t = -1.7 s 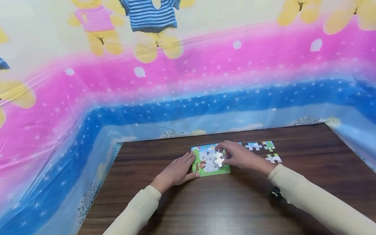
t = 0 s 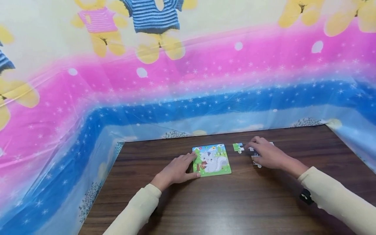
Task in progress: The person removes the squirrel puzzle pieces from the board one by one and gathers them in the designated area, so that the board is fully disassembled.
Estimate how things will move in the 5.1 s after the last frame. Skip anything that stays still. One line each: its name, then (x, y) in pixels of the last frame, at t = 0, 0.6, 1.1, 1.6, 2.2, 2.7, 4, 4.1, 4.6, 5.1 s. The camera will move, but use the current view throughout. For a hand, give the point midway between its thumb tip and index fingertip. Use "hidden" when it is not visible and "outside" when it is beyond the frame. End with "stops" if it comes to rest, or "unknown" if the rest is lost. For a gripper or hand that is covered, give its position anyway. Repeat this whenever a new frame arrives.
green and white edge puzzle piece: (199, 161) (199, 161) (198, 161) (198, 161) (199, 160) (199, 160) (201, 159) (201, 159) (221, 158) (241, 161)
right hand: (242, 151) (205, 156) (196, 160) (197, 158) (198, 158) (197, 158) (200, 156) (200, 155) (217, 155) (236, 158)

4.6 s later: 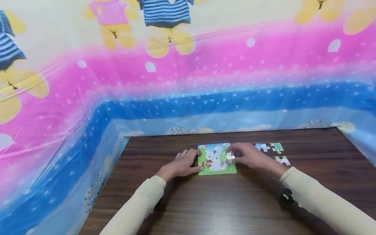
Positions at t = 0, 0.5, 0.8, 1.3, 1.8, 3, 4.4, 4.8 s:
green and white edge puzzle piece: (227, 157) (247, 161) stops
right hand: (223, 154) (243, 157) (244, 156) (238, 155) (222, 161) (220, 163) stops

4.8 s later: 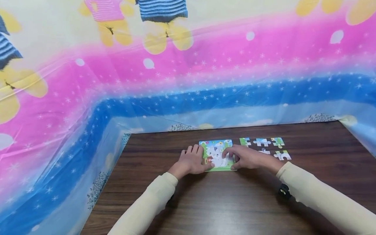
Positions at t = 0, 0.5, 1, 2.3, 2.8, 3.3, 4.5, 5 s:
white and green corner puzzle piece: (229, 164) (229, 164) (229, 164) (229, 163) (242, 163) (278, 165) (291, 172) (291, 172)
right hand: (221, 161) (221, 162) (221, 162) (222, 161) (235, 160) (269, 163) (268, 161) (230, 159)

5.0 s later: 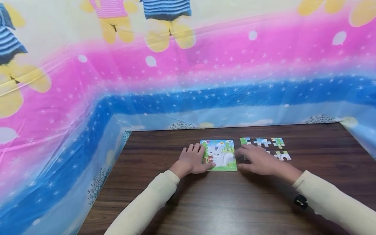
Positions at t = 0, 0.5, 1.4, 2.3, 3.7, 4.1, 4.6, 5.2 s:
white puzzle piece with green edge: (219, 166) (219, 166) (217, 164) (217, 164) (236, 160) (264, 167) (271, 172) (271, 172)
right hand: (230, 158) (215, 160) (214, 161) (214, 162) (233, 157) (259, 165) (264, 169) (240, 165)

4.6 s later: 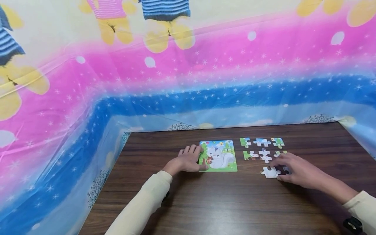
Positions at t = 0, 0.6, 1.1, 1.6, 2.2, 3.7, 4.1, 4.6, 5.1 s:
green and brown corner puzzle piece: (207, 166) (207, 166) (207, 166) (209, 167) (209, 166) (210, 163) (222, 163) (250, 170) (254, 172)
right hand: (264, 169) (240, 165) (207, 162) (203, 164) (203, 161) (206, 158) (217, 159) (243, 166) (246, 168)

